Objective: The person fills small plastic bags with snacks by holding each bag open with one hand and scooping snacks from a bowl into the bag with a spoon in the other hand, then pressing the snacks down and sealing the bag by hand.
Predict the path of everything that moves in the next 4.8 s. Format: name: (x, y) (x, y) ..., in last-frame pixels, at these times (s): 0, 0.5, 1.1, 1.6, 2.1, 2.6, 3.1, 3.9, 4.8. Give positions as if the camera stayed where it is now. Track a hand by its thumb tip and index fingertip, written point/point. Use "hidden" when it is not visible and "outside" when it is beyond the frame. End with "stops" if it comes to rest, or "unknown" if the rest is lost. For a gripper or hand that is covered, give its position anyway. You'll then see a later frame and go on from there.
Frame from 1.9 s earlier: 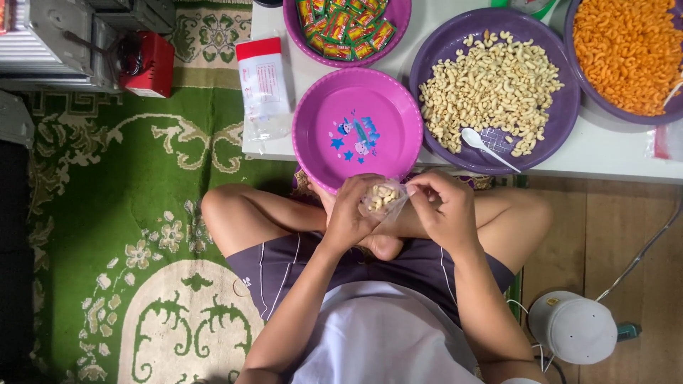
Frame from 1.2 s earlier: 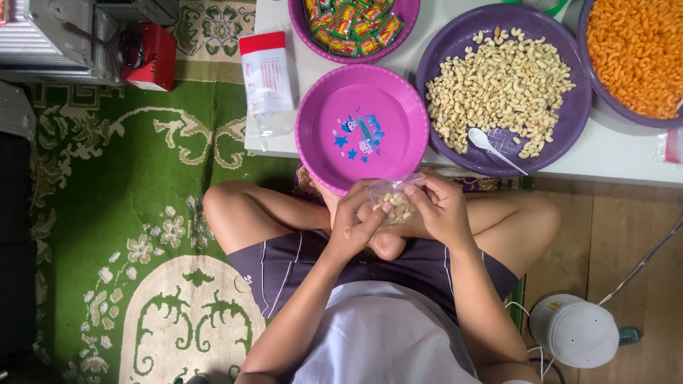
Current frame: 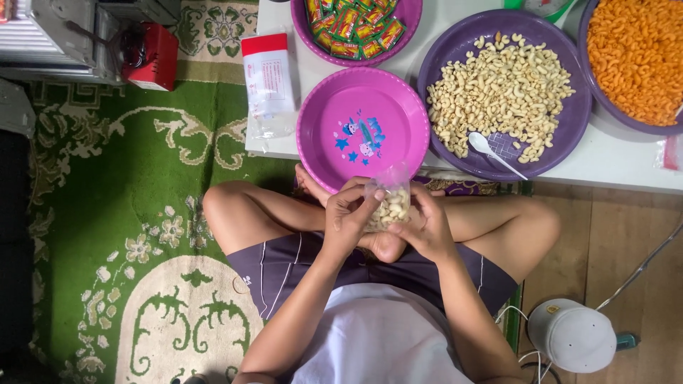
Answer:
small clear plastic bag of cashews: (391, 202) (386, 208) (388, 215) (388, 210) (385, 195) (378, 169) (377, 179) stops
left hand: (384, 196)/(385, 198) (381, 204)/(379, 197) (380, 205)/(378, 199) (376, 199)/(377, 194) (371, 187)/(367, 183) (367, 181)/(364, 168) (370, 190)/(366, 176) stops
right hand: (379, 226)/(390, 200) (399, 195)/(399, 199) (396, 204)/(398, 208) (398, 198)/(393, 199) (396, 192)/(393, 188) (388, 169)/(383, 161) (391, 174)/(391, 162) (506, 174)/(515, 168) (510, 156)/(507, 148)

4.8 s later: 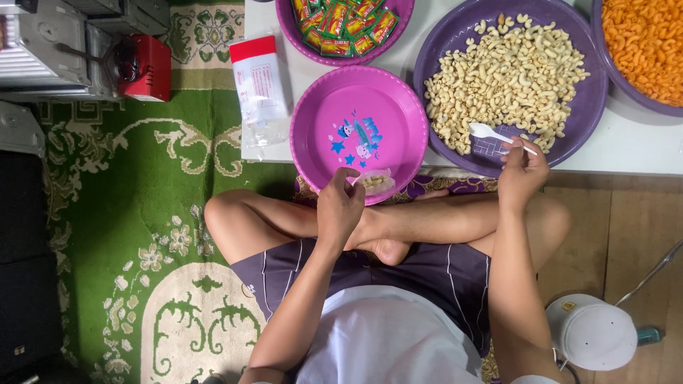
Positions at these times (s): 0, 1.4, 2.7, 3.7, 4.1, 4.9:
small clear plastic bag of cashews: (375, 183) (373, 187) (367, 185) (372, 191) (373, 209) (383, 215)
white plastic spoon: (497, 137) (415, 184) (398, 187) (487, 153) stops
left hand: (359, 189)/(359, 178) (363, 181)/(358, 180) (354, 183)/(356, 177) (353, 189)/(359, 182) (340, 231)/(329, 167) (368, 218)/(370, 204)
right hand: (517, 146)/(514, 137) (445, 180)/(437, 177) (417, 195)/(408, 188) (384, 211)/(400, 164) (384, 205)/(380, 208) (392, 205)/(390, 206)

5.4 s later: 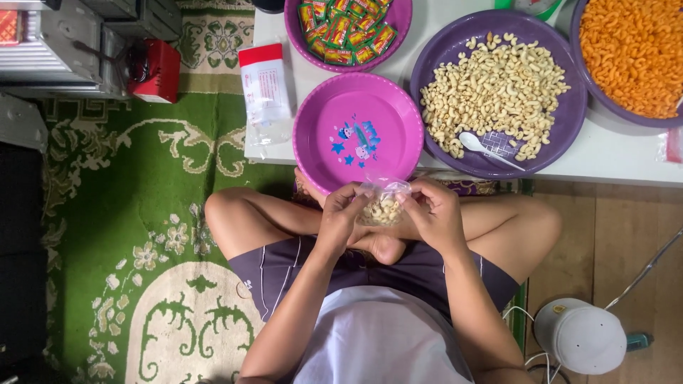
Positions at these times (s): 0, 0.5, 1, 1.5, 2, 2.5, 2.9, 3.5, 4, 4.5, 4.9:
small clear plastic bag of cashews: (382, 205) (371, 200) (385, 206) (382, 212) (386, 196) (378, 182) (376, 181) stops
left hand: (371, 194)/(374, 197) (358, 193)/(361, 199) (352, 183)/(351, 175) (354, 175)/(356, 174) (376, 191)/(375, 187) (368, 186)/(372, 179) (367, 188)/(368, 180) (363, 197)/(369, 179) (365, 197)/(369, 186) (374, 200)/(371, 186) (368, 198)/(370, 189)
right hand: (398, 198)/(400, 196) (410, 177)/(416, 168) (387, 218)/(396, 200) (381, 236)/(390, 212) (379, 224)/(389, 198) (391, 174)/(390, 172) (385, 180)/(382, 178) (390, 181)/(386, 177) (389, 187)/(383, 180) stops

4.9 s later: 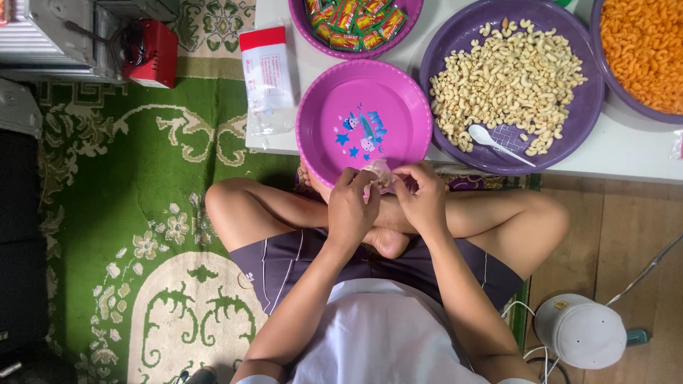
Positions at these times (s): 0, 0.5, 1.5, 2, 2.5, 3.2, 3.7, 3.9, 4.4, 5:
white plastic spoon: (495, 144) (495, 144) (495, 144) (495, 144) (493, 149) (494, 140) (498, 140) (481, 146) (410, 168) (393, 166)
left hand: (374, 191)/(376, 182) (368, 189)/(370, 185) (368, 194)/(365, 184) (357, 179)/(358, 175) (363, 171)/(363, 168) (365, 175)/(367, 172) (365, 174)/(366, 169) (366, 172)/(365, 167) (363, 174)/(363, 169) (361, 175)/(361, 169)
right hand: (394, 179)/(393, 173) (390, 186)/(392, 170) (394, 183)/(389, 174) (420, 158)/(424, 150) (510, 165)/(511, 158) (507, 149)/(507, 140) (518, 150)/(518, 143) (504, 158)/(502, 148) (417, 180)/(412, 174) (401, 178)/(392, 179)

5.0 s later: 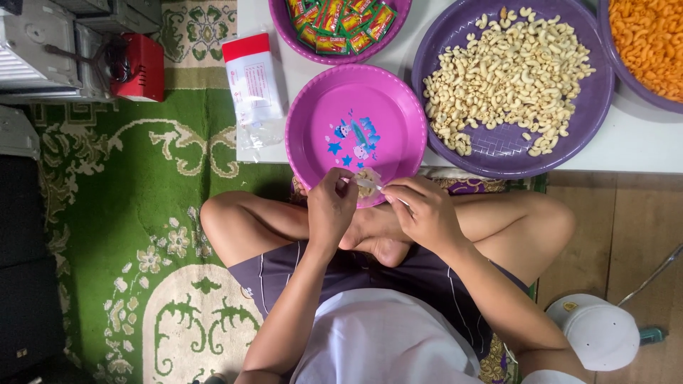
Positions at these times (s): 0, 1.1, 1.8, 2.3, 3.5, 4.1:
small clear plastic bag of cashews: (366, 185) (369, 183) (369, 184) (369, 185) (388, 202) (356, 233)
white plastic spoon: (376, 187) (499, 145) (480, 152) (398, 182) (506, 158) (506, 158)
left hand: (353, 185)/(352, 179) (355, 183)/(355, 178) (356, 183)/(357, 176) (357, 183)/(358, 176) (369, 198)/(374, 192) (382, 249)/(351, 201)
right hand: (391, 192)/(381, 194) (515, 153)/(512, 145) (506, 155)/(503, 148) (412, 188)/(404, 184) (409, 216)/(427, 171) (368, 230)/(362, 236)

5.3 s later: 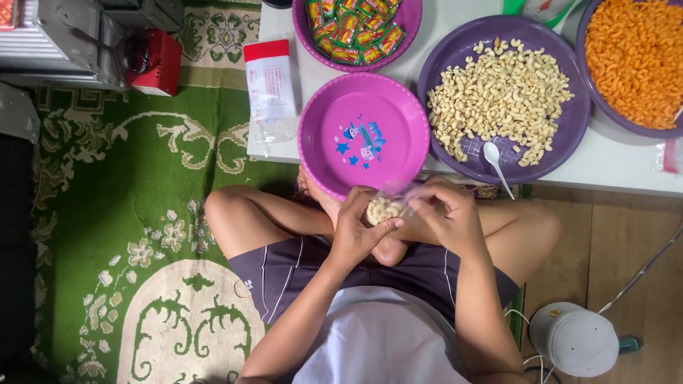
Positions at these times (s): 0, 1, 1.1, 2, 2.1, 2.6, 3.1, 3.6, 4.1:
small clear plastic bag of cashews: (385, 208) (382, 206) (378, 207) (389, 206) (386, 207) (391, 208) (392, 208) (394, 205) (397, 198)
left hand: (404, 224)/(388, 200) (380, 202)/(374, 199) (375, 201)/(370, 198) (386, 206)/(379, 205) (389, 207)/(381, 204) (391, 209)/(388, 204) (392, 206)/(387, 205) (390, 202)/(388, 201) (393, 207)/(391, 194)
right hand: (409, 201)/(408, 200) (380, 214)/(383, 194) (378, 215)/(380, 195) (391, 208)/(391, 201) (392, 207)/(392, 205) (399, 206)/(393, 200) (405, 202)/(401, 199) (405, 202)/(399, 194) (410, 195)/(408, 197)

